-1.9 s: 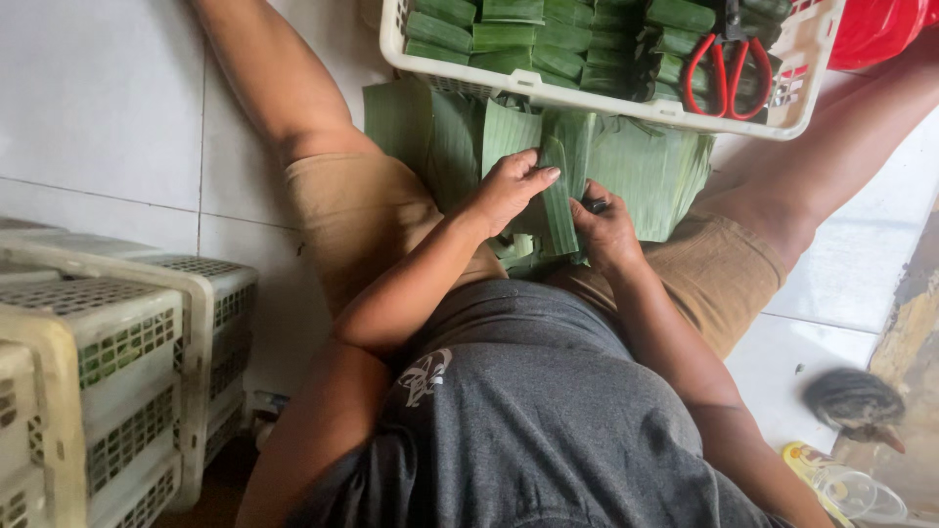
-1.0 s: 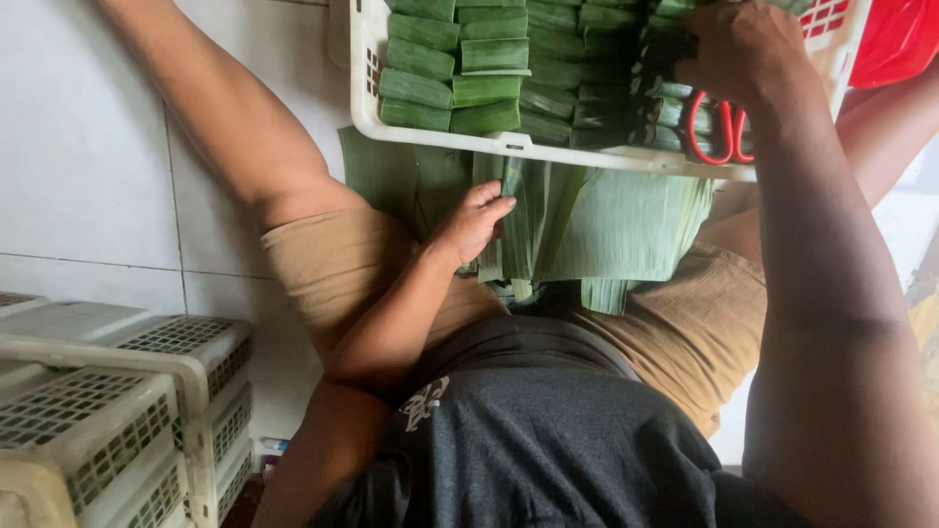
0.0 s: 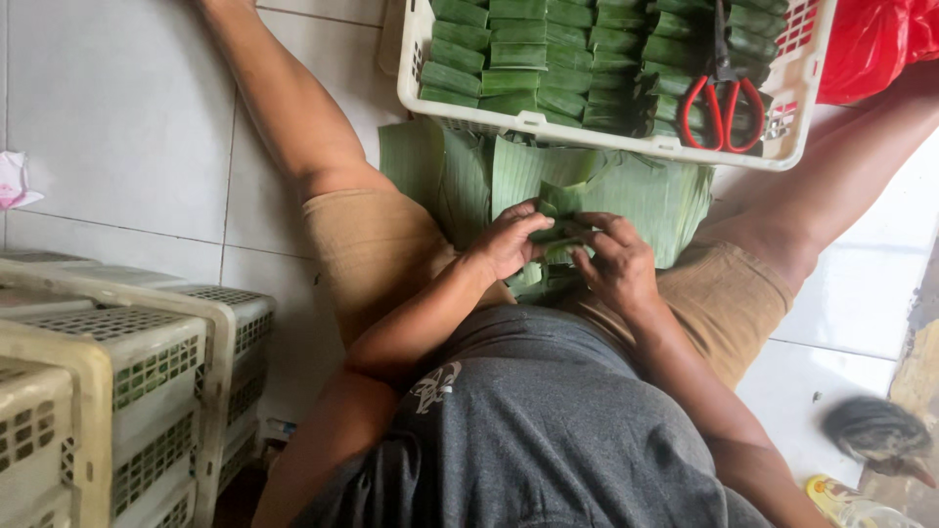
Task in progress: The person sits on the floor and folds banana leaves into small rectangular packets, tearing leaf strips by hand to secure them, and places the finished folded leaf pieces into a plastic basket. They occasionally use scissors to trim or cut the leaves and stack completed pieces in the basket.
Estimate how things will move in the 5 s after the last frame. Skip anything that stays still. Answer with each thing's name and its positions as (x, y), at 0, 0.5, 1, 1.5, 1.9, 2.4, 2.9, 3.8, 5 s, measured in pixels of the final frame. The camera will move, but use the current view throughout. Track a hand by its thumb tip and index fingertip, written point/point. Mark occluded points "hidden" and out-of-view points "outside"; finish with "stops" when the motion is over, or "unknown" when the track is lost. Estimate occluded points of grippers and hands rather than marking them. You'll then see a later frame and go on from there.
teal stapler: hidden hidden hidden (663, 236) (679, 227) (703, 229) (656, 234) (657, 229) (591, 238)
narrow banana leaf strip: (559, 220) (564, 224) (554, 254) (623, 219) (647, 204) (679, 206) (629, 215) (630, 208) (555, 226)
small folded leaf packet: (559, 233) (561, 234) (554, 255) (623, 219) (647, 204) (679, 206) (629, 215) (630, 208) (555, 226)
banana leaf wrapper sheet: (638, 198) (638, 198) (638, 198) (638, 198) (638, 198) (638, 198) (638, 198) (606, 231) (560, 252)
left hand: (551, 217)/(563, 207) (555, 224)/(559, 219) (557, 257)/(563, 251) (588, 237)/(588, 204) (539, 197)/(539, 171) (527, 208)/(537, 191) (554, 191)/(539, 184) (558, 200)/(530, 173) (523, 207)/(554, 212)
right hand: (578, 251)/(575, 231) (578, 271)/(574, 253) (571, 268)/(570, 250) (627, 227)/(636, 198) (652, 213)/(656, 199) (675, 212)/(693, 200) (630, 222)/(637, 209) (633, 215)/(640, 200) (564, 241)/(577, 232)

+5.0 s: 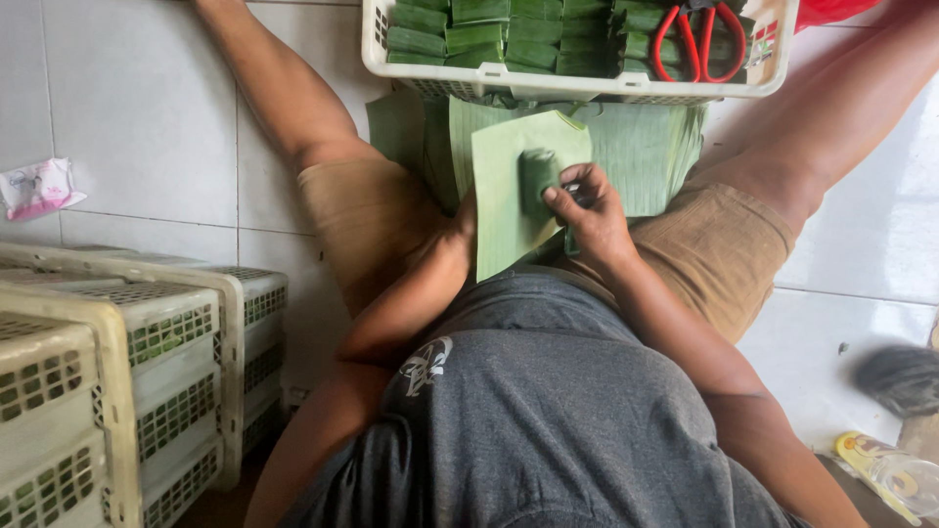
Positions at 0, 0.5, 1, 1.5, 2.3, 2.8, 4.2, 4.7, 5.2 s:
teal stapler: (575, 191) (586, 195) (599, 199) (580, 189) (593, 190) (601, 190) (599, 209) (573, 233) (567, 227)
banana leaf wrapper sheet: (516, 191) (561, 190) (543, 171) (552, 171) (539, 201) (528, 214) (539, 220) (510, 225) (498, 238)
left hand: (507, 167)/(540, 170) (551, 190)/(556, 161) (540, 183)/(547, 165) (545, 182)/(550, 145) (548, 156)/(554, 152) (540, 171)/(540, 162) (549, 165)/(566, 178) (540, 176)/(550, 188) (554, 204)/(549, 195)
right hand: (548, 196)/(561, 186) (561, 186)/(562, 181) (584, 191)/(578, 160) (557, 192)/(572, 154) (558, 159)/(556, 155) (568, 171)/(563, 165) (583, 172)/(586, 177) (571, 208)/(567, 191) (548, 241)/(561, 191)

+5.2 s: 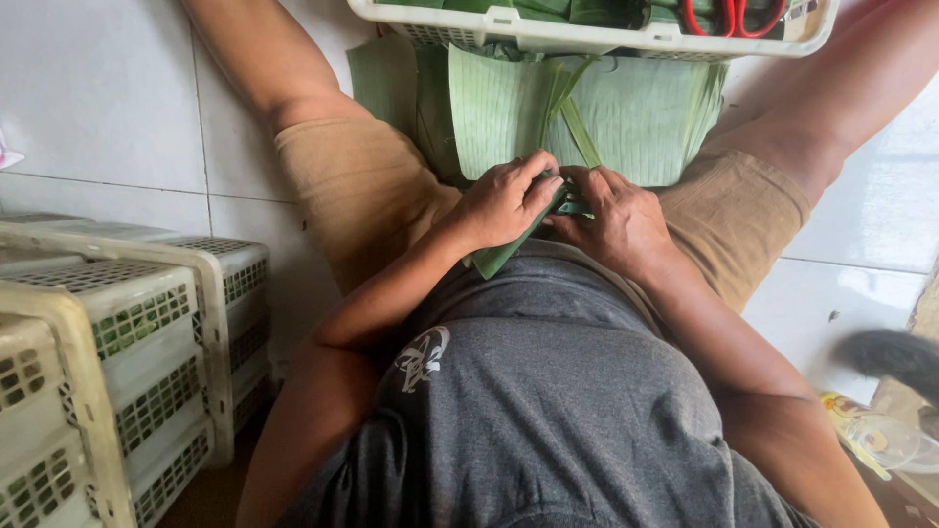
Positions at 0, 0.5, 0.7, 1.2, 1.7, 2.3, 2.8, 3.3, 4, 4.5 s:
teal stapler: (572, 207) (558, 200) (568, 188) (619, 186) (609, 199) (607, 213) (607, 218) (613, 209) (588, 236) (555, 229)
banana leaf wrapper sheet: (514, 235) (504, 240) (510, 227) (554, 137) (561, 203) (551, 228) (559, 227) (564, 234) (536, 221) (523, 237)
left hand: (559, 182)/(553, 171) (552, 188)/(542, 182) (543, 171)/(543, 173) (494, 122)/(549, 111) (564, 214)/(561, 159) (547, 201)/(551, 190) (565, 209)/(553, 183) (576, 207)/(561, 207) (555, 175)/(554, 186) (549, 195)/(544, 194)
right hand: (551, 221)/(567, 167) (550, 215)/(565, 190) (559, 203)/(568, 160) (594, 188)/(602, 146) (585, 196)/(593, 174) (575, 198)/(572, 195) (581, 210)/(580, 198) (587, 200)/(593, 198) (589, 204)/(579, 195) (540, 243)/(558, 195)

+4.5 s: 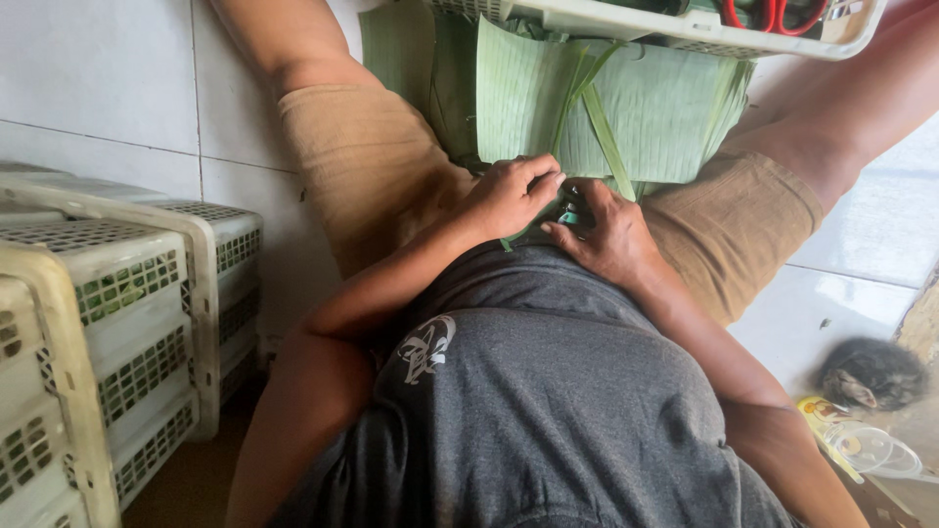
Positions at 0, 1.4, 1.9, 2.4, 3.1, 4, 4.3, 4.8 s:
red-handled scissors: (773, 12) (773, 12) outside (687, 174) (564, 206) (600, 204) (750, 3) outside
teal stapler: (568, 213) (757, 228) stops
banana leaf wrapper sheet: (531, 220) (506, 159) (502, 164) (504, 167) (503, 200) hidden hidden hidden
left hand: (562, 178)/(556, 177) (507, 127)/(519, 132) (500, 128)/(521, 126) (512, 139)/(522, 139) (521, 168)/(528, 177) outside (434, 50)/(393, 8) (385, 32)/(383, 47)
right hand: (548, 227)/(570, 179) (803, 134)/(830, 110) outside (688, 156)/(688, 145) (559, 228)/(594, 207) (591, 191)/(617, 180) (742, 55)/(774, 53) outside

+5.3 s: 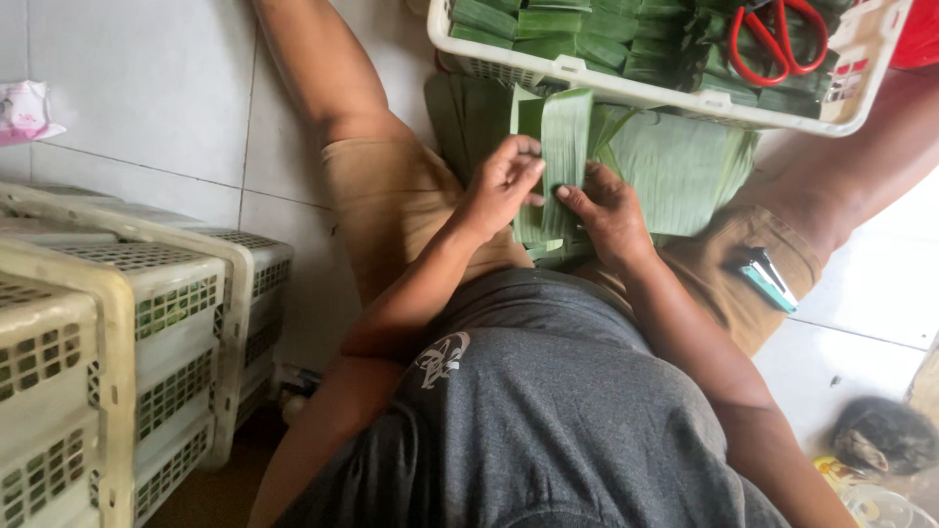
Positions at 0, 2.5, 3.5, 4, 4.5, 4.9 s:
narrow banana leaf strip: (560, 158) (564, 184) (581, 171) (569, 182) (572, 186) (588, 200)
left hand: (540, 165)/(542, 153) (556, 172)/(576, 170) (571, 182)/(586, 172) (556, 189)/(564, 189) (574, 193)/(582, 184) (579, 202)/(574, 189)

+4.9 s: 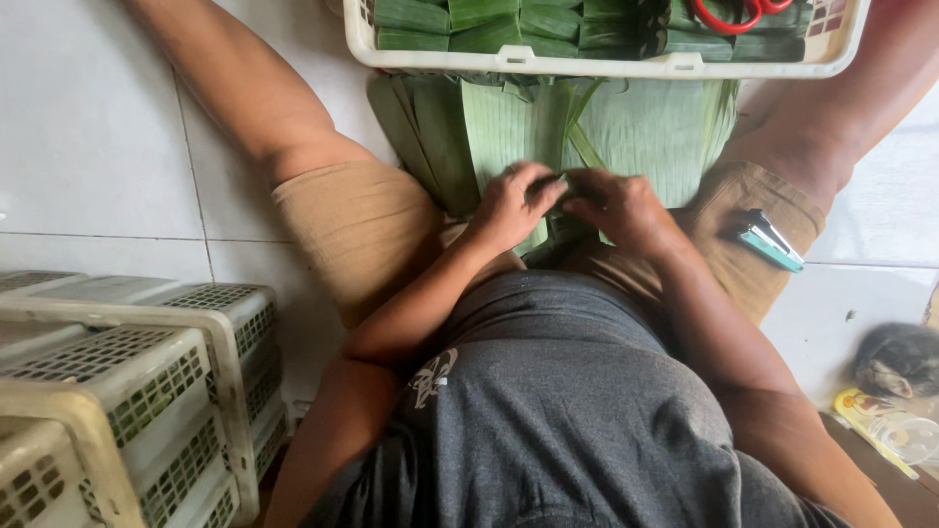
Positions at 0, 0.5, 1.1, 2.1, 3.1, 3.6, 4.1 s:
narrow banana leaf strip: (565, 183) (601, 152) (644, 116) (614, 153) hidden hidden hidden
small folded leaf packet: (565, 183) (601, 152) (644, 116) (614, 153) hidden hidden hidden
banana leaf wrapper sheet: (650, 136) (650, 136) (614, 144) (604, 167) (585, 182) (591, 193) (579, 240)
left hand: (557, 185)/(548, 171) (520, 140)/(522, 109) (591, 150)/(603, 117) (554, 128)/(565, 133) (571, 182)/(568, 158) (580, 181)/(578, 139) (570, 202)/(572, 162)
right hand: (574, 201)/(574, 169) (573, 202)/(564, 190) (653, 116)/(666, 99) (623, 155)/(636, 137) (618, 181)/(614, 154) (582, 197)/(598, 157) (581, 184)/(572, 166)

